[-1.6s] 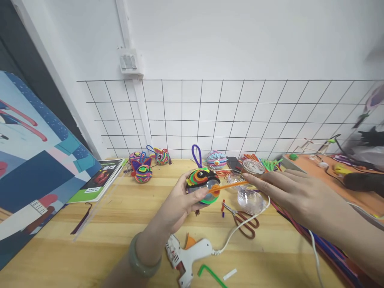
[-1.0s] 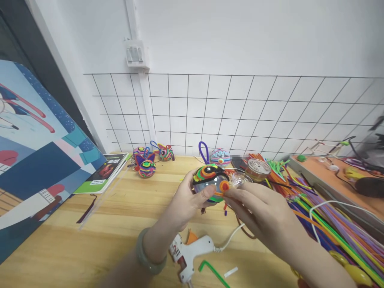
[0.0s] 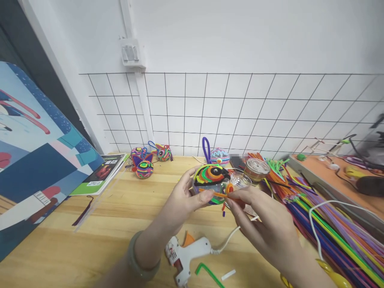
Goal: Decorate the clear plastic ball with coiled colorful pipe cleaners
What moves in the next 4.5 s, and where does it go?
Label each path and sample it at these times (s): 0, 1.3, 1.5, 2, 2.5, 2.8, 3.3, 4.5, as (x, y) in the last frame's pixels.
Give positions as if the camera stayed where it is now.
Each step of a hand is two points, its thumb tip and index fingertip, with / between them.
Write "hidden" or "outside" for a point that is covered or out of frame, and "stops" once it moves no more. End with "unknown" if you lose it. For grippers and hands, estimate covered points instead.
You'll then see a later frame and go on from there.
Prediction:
long orange pipe cleaner: (223, 195) (226, 194) (226, 194) (226, 196) (242, 208) (243, 204) (223, 195) (215, 207)
left hand: (215, 190)/(207, 167) (212, 190)/(212, 168) (212, 191)/(210, 168) (210, 194)/(214, 174) (212, 191)/(209, 167) (206, 182)/(210, 173) (200, 178)/(213, 177) (195, 186)/(208, 177)
right hand: (232, 203)/(229, 201) (239, 202)/(234, 201) (238, 202)/(234, 202) (235, 203)/(232, 206) (235, 203)/(233, 207) (238, 204)/(233, 198) (239, 210)/(228, 199) (232, 227)/(218, 214)

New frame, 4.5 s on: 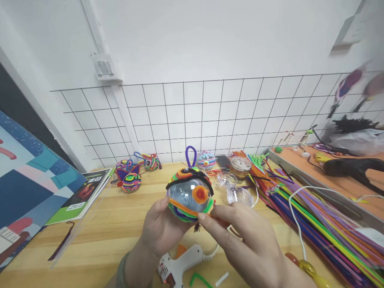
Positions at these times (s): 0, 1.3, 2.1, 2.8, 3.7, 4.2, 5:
clear plastic ball decorated with colorful pipe cleaners: (190, 194) (197, 197) (196, 199) (198, 199) (198, 200) (197, 203) (200, 202)
long orange pipe cleaner: (193, 214) (200, 203) (203, 208) (196, 211) (194, 216) (199, 220) (204, 210)
left hand: (172, 196)/(184, 184) (187, 203)/(194, 180) (191, 209)/(188, 183) (187, 199)/(187, 180) (184, 197)/(188, 180) (184, 203)/(188, 179) (189, 200)/(194, 180)
right hand: (210, 231)/(196, 220) (223, 221)/(201, 209) (218, 218)/(202, 212) (216, 223)/(199, 216) (212, 227)/(195, 223) (216, 228)/(202, 226) (221, 218)/(208, 217)

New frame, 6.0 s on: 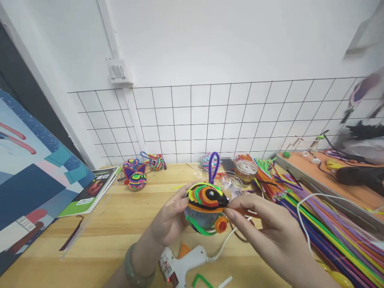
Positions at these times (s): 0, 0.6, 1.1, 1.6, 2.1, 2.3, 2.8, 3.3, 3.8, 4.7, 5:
clear plastic ball decorated with colorful pipe cleaners: (206, 208) (205, 206) (204, 208) (202, 206) (200, 207) (195, 217) (188, 234) (193, 224) (198, 213) (202, 201) (199, 195)
long orange pipe cleaner: (218, 210) (217, 212) (218, 215) (219, 211) (219, 218) (218, 237) (229, 206) (218, 249) (217, 225) (218, 203) (220, 193)
left hand: (190, 199)/(200, 184) (188, 204)/(196, 181) (189, 211)/(193, 181) (184, 207)/(191, 179) (181, 217)/(185, 182) (180, 224)/(184, 189) (178, 197)/(198, 196) unknown
right hand: (229, 210)/(229, 217) (229, 212)/(231, 220) (231, 210)/(232, 215) (229, 205)/(233, 214) (225, 209)/(228, 218) (226, 223)/(230, 227) (226, 252)/(236, 231) (216, 239)/(226, 218) (217, 216)/(217, 202) (223, 196)/(216, 191) (228, 193)/(223, 186)

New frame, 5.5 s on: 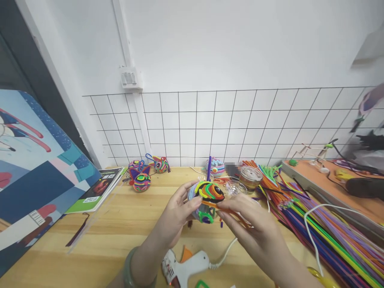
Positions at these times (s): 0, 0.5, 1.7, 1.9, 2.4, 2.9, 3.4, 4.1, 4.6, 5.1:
clear plastic ball decorated with colorful pipe cleaners: (206, 202) (209, 204) (201, 200) (194, 192) (186, 185) (182, 182) (176, 180) (170, 178) (177, 181) (178, 183)
long orange pipe cleaner: (235, 216) (208, 204) (268, 268) (269, 246) (243, 251) (232, 240) (232, 240) hidden hidden hidden
white hot glue gun: (184, 269) (184, 269) (184, 269) (184, 269) (184, 269) (178, 271) (175, 268) (225, 211) (223, 212) (221, 212)
left hand: (202, 196)/(201, 182) (202, 194)/(204, 184) (196, 193)/(195, 181) (188, 187)/(187, 176) (175, 178)/(178, 169) (165, 173)/(173, 166) (172, 176)/(171, 167) (164, 172)/(164, 164) (175, 177)/(171, 170) (177, 179)/(172, 170)
right hand: (222, 213)/(218, 211) (227, 214)/(211, 207) (227, 207)/(217, 203) (229, 195)/(224, 191) (219, 211)/(211, 209) (192, 281)/(183, 271) (182, 270)/(184, 266) (218, 227)/(213, 222) (215, 223)/(217, 232) (214, 221)/(216, 233)

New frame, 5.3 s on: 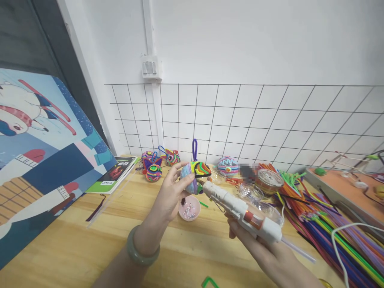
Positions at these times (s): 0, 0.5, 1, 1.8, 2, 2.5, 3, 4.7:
clear plastic ball decorated with colorful pipe cleaners: (196, 178) (195, 177) (196, 178) (196, 177) (195, 177) (195, 177) (193, 176) (191, 171)
white hot glue gun: (244, 213) (245, 213) (245, 213) (244, 213) (246, 212) (247, 210) (250, 209) (195, 270)
left hand: (195, 172)/(189, 164) (195, 172)/(189, 164) (194, 172)/(189, 164) (195, 173)/(190, 164) (194, 172)/(189, 164) (195, 172)/(189, 162) (191, 170)/(188, 162) (186, 166)/(182, 158)
right hand: (233, 221)/(236, 235) (235, 221)/(240, 235) (235, 221)/(231, 229) (236, 221)/(230, 226) (236, 221)/(231, 228) (237, 220)/(235, 227) (239, 217)/(239, 225) (237, 212)/(239, 211)

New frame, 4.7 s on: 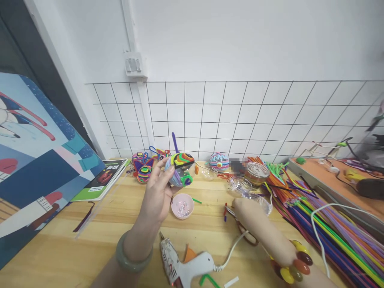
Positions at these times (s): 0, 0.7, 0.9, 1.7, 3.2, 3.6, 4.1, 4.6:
clear plastic ball decorated with colorful pipe cleaners: (180, 170) (206, 189) (208, 191) (211, 197) (214, 200) stops
long orange pipe cleaner: hidden (249, 245) (250, 242) (257, 255) (279, 275) (283, 279) (284, 279) (286, 280)
left hand: (175, 165)/(171, 158) (203, 183)/(199, 174) (206, 184)/(201, 175) (213, 190)/(205, 180) (218, 192)/(210, 184) (218, 193)/(209, 184) (218, 193)/(209, 184) (219, 198)/(208, 184)
right hand: (228, 206)/(230, 204) (233, 208)/(234, 214) (234, 208)/(230, 209) (233, 207)/(226, 207) (235, 209)/(223, 203) stops

